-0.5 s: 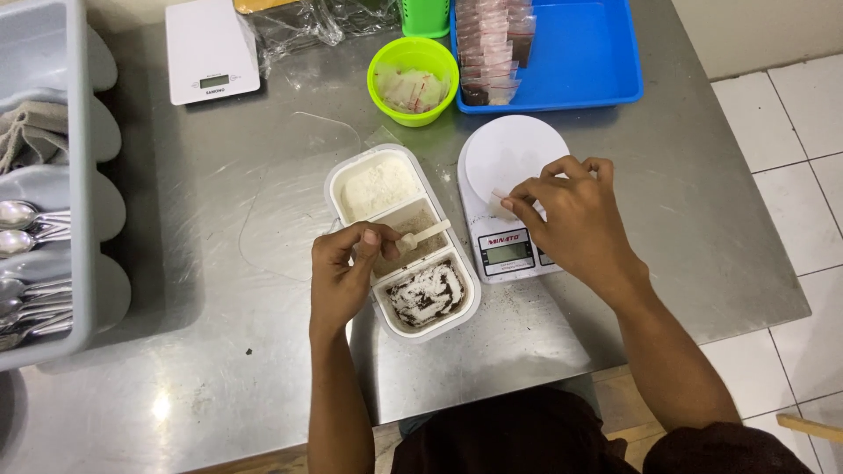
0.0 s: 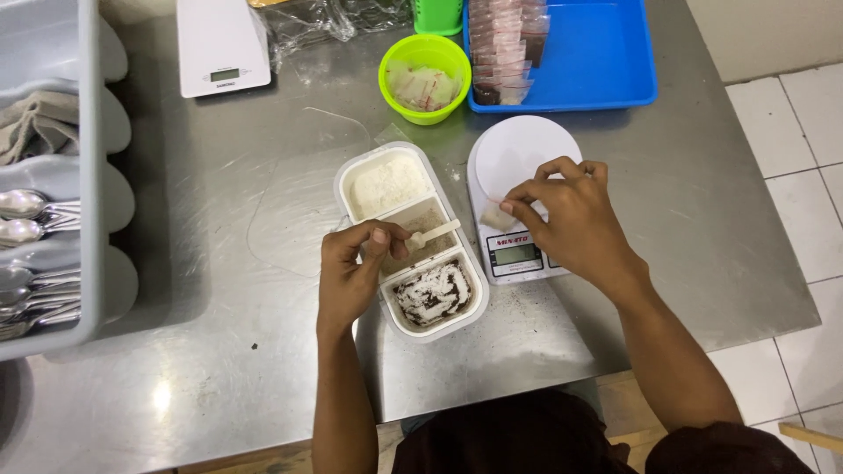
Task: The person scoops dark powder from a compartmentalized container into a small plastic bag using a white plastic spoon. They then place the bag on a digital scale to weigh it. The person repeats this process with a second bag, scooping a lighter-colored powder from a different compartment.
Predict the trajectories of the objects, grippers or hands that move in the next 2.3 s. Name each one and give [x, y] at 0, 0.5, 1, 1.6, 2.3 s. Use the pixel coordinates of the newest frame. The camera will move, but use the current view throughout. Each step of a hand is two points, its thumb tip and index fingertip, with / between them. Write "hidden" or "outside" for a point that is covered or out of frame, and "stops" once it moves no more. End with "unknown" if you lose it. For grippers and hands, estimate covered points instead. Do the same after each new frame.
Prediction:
small zip bag of light powder: [499, 213] [530, 165] [530, 165] [529, 164] [611, 92]
right hand: [512, 204]/[510, 204] [574, 134]/[586, 106] [670, 183]/[721, 158] [529, 168]/[547, 141] [616, 72]/[621, 76]

